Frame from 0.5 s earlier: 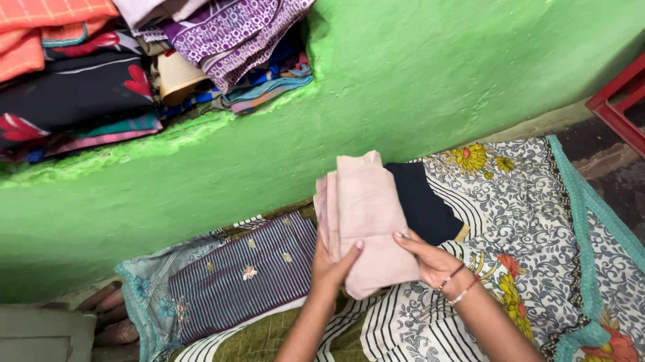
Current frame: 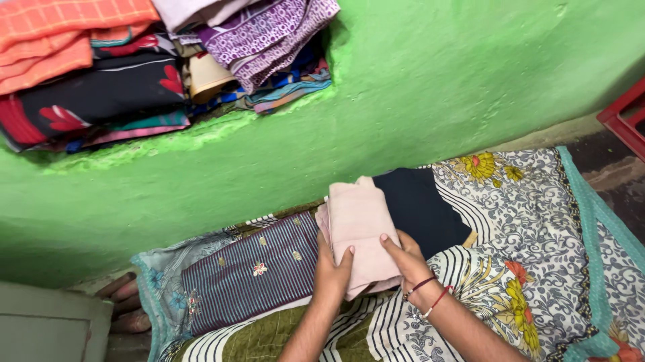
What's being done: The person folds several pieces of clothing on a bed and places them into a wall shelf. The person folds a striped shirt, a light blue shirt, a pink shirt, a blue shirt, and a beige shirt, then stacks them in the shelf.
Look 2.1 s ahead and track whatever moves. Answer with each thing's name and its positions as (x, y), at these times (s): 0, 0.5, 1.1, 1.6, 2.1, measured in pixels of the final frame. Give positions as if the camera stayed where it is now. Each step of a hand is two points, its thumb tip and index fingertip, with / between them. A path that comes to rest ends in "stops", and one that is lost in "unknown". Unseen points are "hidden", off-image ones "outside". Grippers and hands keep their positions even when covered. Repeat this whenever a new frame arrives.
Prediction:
folded pale pink clothes: (359, 237) (326, 194) (221, 98) outside outside
left hand: (352, 248)/(320, 228) (316, 222)/(315, 190) (213, 178)/(203, 129) (97, 52)/outside (118, 25)/outside
right hand: (381, 235)/(378, 231) (362, 205)/(360, 177) (296, 161)/(296, 99) (217, 30)/outside (240, 8)/outside

